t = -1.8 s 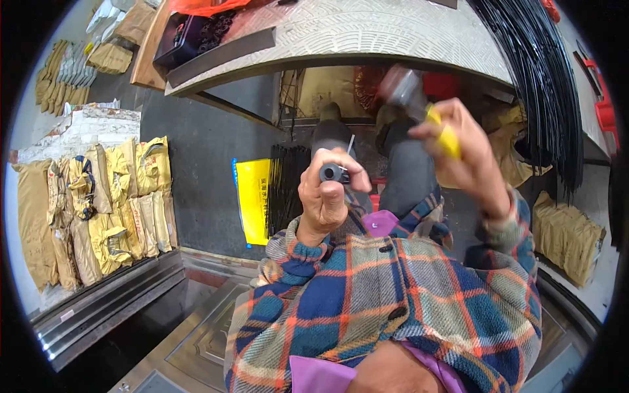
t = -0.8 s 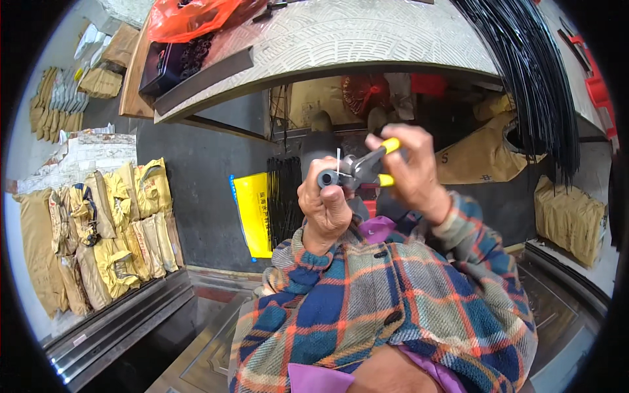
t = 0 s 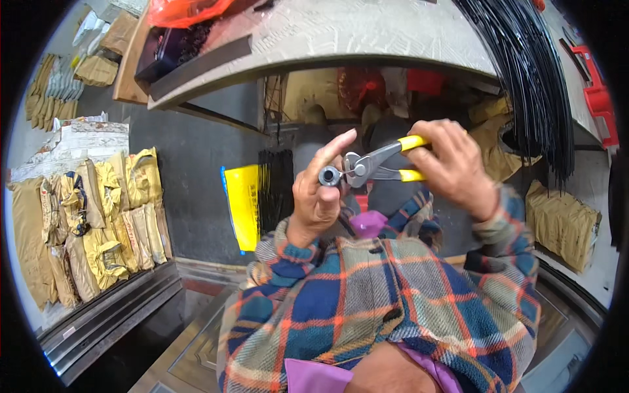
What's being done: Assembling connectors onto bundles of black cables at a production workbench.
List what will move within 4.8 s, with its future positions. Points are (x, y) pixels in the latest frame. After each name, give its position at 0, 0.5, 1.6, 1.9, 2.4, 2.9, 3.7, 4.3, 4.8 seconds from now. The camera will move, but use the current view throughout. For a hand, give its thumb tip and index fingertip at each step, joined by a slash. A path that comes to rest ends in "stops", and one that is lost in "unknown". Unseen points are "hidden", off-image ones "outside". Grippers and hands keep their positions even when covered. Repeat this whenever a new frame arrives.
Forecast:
yellow-handled end-cutting pliers: (389, 162) (397, 198) (389, 171) (378, 163) outside outside (371, 55) (433, 137) (371, 131)
black rod bundle with tubular connector: (331, 178) (337, 204) (333, 187) (318, 172) (314, 162) (292, 145) (288, 134) (333, 183) (294, 172)
left hand: (328, 194)/(346, 138) (368, 234)/(363, 172) (363, 214)/(354, 155) (302, 183)/(335, 142) (299, 165)/(334, 146) (274, 147)/(314, 136) (256, 134)/(314, 120) (310, 199)/(354, 164) (267, 190)/(322, 158)
right hand: (413, 162)/(416, 149) (426, 223)/(412, 179) (428, 177)/(412, 157) (386, 180)/(384, 175) outside outside (318, 113)/(325, 111) (344, 185)/(349, 172) (352, 171)/(341, 149)

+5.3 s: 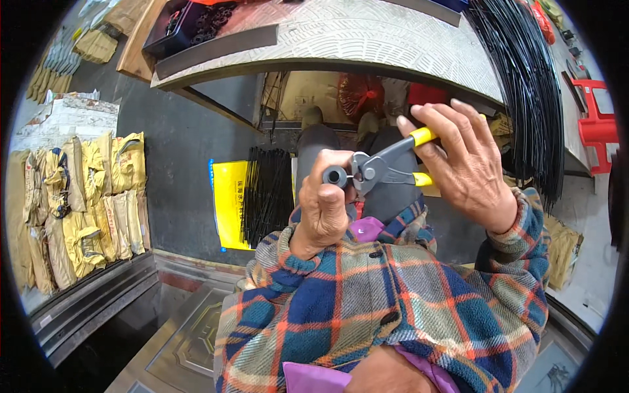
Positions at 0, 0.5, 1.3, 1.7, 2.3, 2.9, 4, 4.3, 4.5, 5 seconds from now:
yellow-handled end-cutting pliers: (400, 162) (400, 165) (425, 189) (430, 45) stops
black rod bundle with tubular connector: (335, 178) (332, 187) (346, 191) (184, 219) (243, 162) hidden hidden hidden hidden hidden
bundle of thin black hinged rods: hidden hidden hidden hidden hidden hidden (522, 58) (544, 75) (554, 83) hidden
left hand: (325, 192)/(356, 163) (326, 202)/(347, 154) (343, 207)/(373, 174) (97, 295)/(91, 231) (246, 153)/(230, 146) (355, 178)/(355, 157) (528, 103)/(540, 84) (524, 102)/(534, 78) (537, 118)/(548, 94) (527, 102)/(531, 78)
right hand: (429, 157)/(407, 122) (436, 165)/(430, 145) (451, 206)/(437, 191) (438, 61)/(438, 46) (513, 79)/(519, 74) (518, 74)/(525, 74) (531, 90)/(532, 86) (548, 112)/(550, 114) (559, 119)/(562, 119) unknown

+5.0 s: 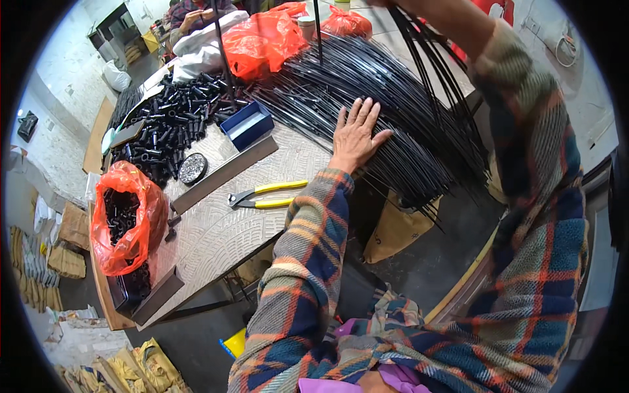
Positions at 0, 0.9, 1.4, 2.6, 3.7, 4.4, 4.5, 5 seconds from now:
bundle of thin black hinged rods: (398, 15) (257, 51) (242, 127) (250, 166) (197, 208) (252, 179) (239, 186) (245, 209)
left hand: (390, 133)/(377, 104) (360, 271)/(360, 255) (212, 79)/(229, 85) (217, 147)/(254, 138) (173, 152)/(203, 147) (207, 136)/(216, 121) (200, 144)/(217, 130) (223, 181)/(237, 144)
right hand: outside (255, 56)/(262, 59) (267, 166)/(263, 127) (250, 168)/(256, 159) outside (286, 213)/(293, 194) (276, 226)/(265, 205) (259, 217)/(243, 211)

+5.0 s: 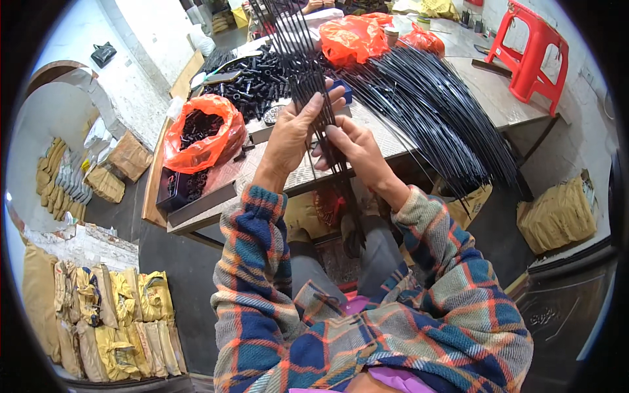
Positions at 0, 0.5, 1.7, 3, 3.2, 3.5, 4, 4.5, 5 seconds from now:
bundle of thin black hinged rods: (322, 123) (324, 121) (291, 119) (328, 146) (303, 172) (299, 176) (299, 167) (299, 161) (300, 158)
left hand: (317, 95)/(329, 83) (315, 93)/(329, 89) (300, 100)/(300, 89) (300, 138)/(304, 127) (281, 111)/(286, 100) (270, 173)/(268, 137) (318, 195)/(315, 165) (306, 183)/(315, 164) (315, 186)/(315, 162)
right hand: (331, 129)/(319, 127) (334, 121)/(330, 123) (336, 117)/(330, 113) (325, 196)/(317, 195) (317, 216)/(311, 218) (314, 218)/(309, 220) (318, 211)/(313, 200) (304, 146)/(287, 142) (277, 106)/(268, 105)

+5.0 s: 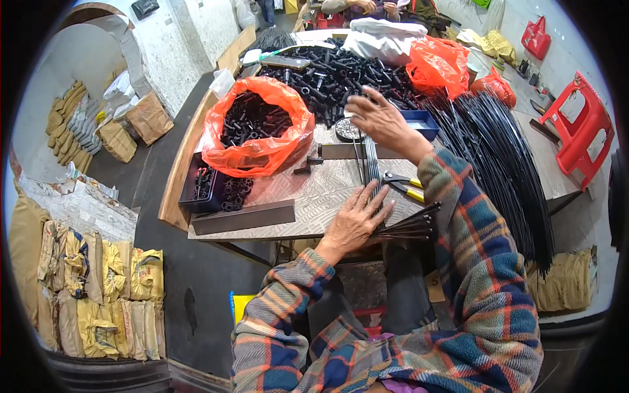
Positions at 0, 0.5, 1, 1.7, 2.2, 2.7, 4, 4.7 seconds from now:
bundle of thin black hinged rods: (374, 192) (371, 189) (369, 188) (369, 189) (368, 208) (367, 211) stops
left hand: (383, 227)/(391, 201) (378, 234)/(383, 196) (364, 221)/(380, 195) (363, 217)/(380, 193) (356, 214)/(376, 189) (353, 216)/(377, 190) (354, 215)/(374, 188) (375, 223)/(383, 188)
right hand: (361, 122)/(351, 117) (404, 141)/(406, 139) (410, 126)/(408, 123) (410, 122)/(408, 122) (376, 139)/(370, 138) (376, 139)/(372, 138) (373, 134)/(368, 128) (373, 135)/(370, 129)

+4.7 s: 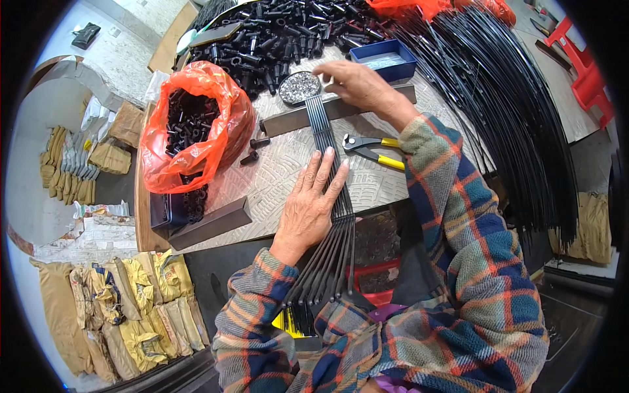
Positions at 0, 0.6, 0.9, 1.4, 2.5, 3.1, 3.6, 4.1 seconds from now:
bundle of thin black hinged rods: (338, 196) (337, 197) (338, 198) (342, 204) (340, 207) (338, 195) (337, 182) (324, 213)
left hand: (348, 204)/(347, 160) (365, 233)/(345, 175) (363, 230)/(344, 175) (364, 232)/(342, 175) (362, 231)/(342, 175) (361, 220)/(344, 171) (337, 198)/(346, 169) (355, 230)/(343, 164)
right hand: (329, 89)/(323, 82) (381, 58)/(380, 58) (385, 61)/(383, 57) (340, 96)/(329, 96) (325, 95)/(319, 91) (358, 52)/(357, 49) (381, 49)/(377, 49) (403, 240)/(400, 241)

